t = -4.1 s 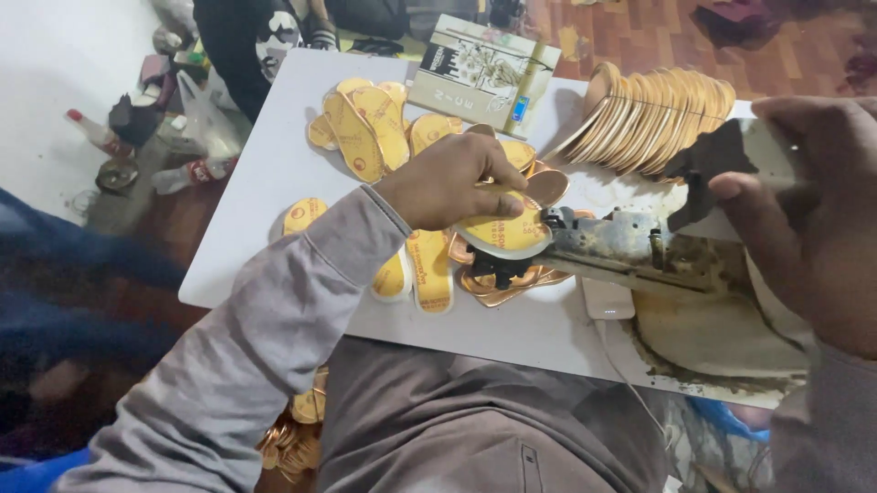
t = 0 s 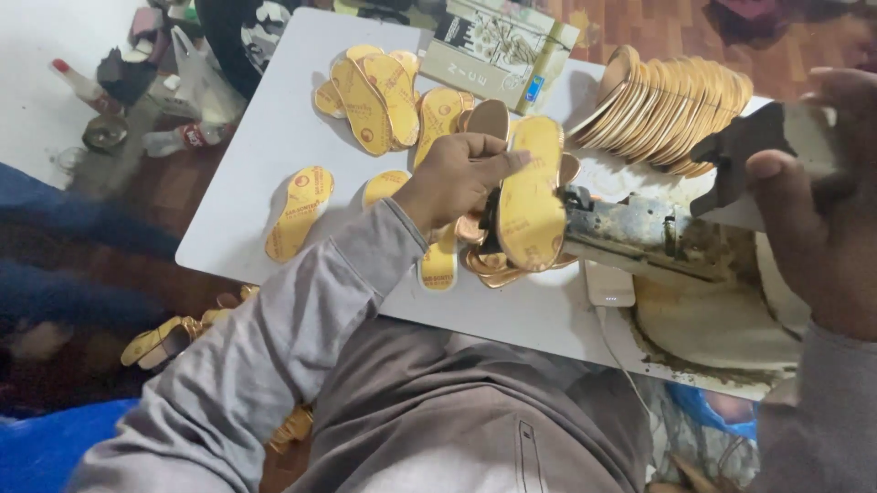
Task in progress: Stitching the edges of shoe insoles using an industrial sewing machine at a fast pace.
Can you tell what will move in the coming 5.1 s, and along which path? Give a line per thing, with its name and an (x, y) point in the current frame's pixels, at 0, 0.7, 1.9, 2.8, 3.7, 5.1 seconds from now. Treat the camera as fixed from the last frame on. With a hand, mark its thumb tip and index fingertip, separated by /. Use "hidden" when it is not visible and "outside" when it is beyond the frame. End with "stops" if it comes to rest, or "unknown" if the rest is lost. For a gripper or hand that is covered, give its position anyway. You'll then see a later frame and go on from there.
yellow insole with gold trim: (532, 192) (682, 332) (772, 437) (840, 441) (591, 303) (529, 246)
left hand: (523, 156)/(518, 168) (681, 377)/(630, 371) (779, 463)/(765, 403) (853, 461)/(847, 427) (592, 316)/(591, 264) (526, 257)/(517, 227)

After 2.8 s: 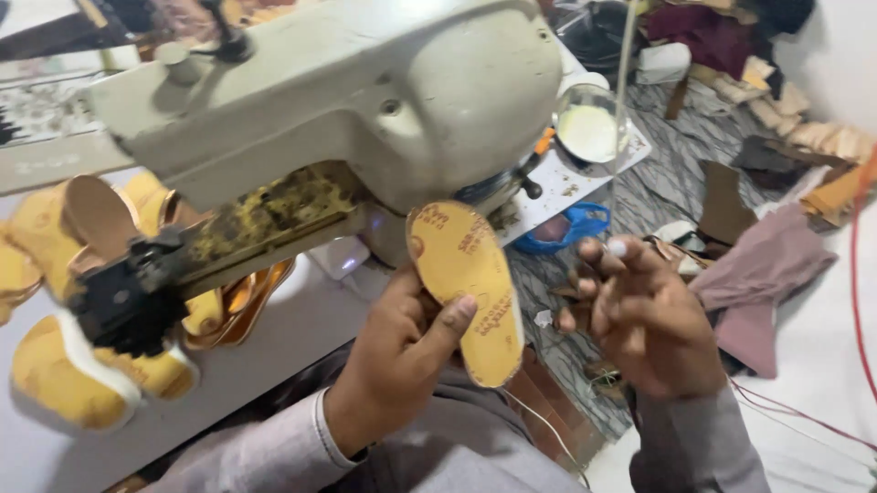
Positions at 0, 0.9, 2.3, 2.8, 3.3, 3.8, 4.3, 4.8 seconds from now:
yellow insole with gold trim: (466, 290) (148, 377) (73, 358) (57, 338) (152, 327) (483, 261) (541, 280) (506, 264)
left hand: (469, 305)/(473, 270) (137, 400)/(138, 331) (55, 383)/(59, 343) (116, 354)/(33, 317) (191, 365)/(162, 326) (498, 300)/(499, 248) (564, 316)/(563, 275) (527, 310)/(519, 266)
right hand: (600, 313)/(610, 257) outside/(227, 339) (547, 197)/(578, 236) (608, 182)/(595, 146) (620, 186)/(602, 164) (623, 244)/(638, 200) (600, 382)/(599, 300) (564, 419)/(584, 321)

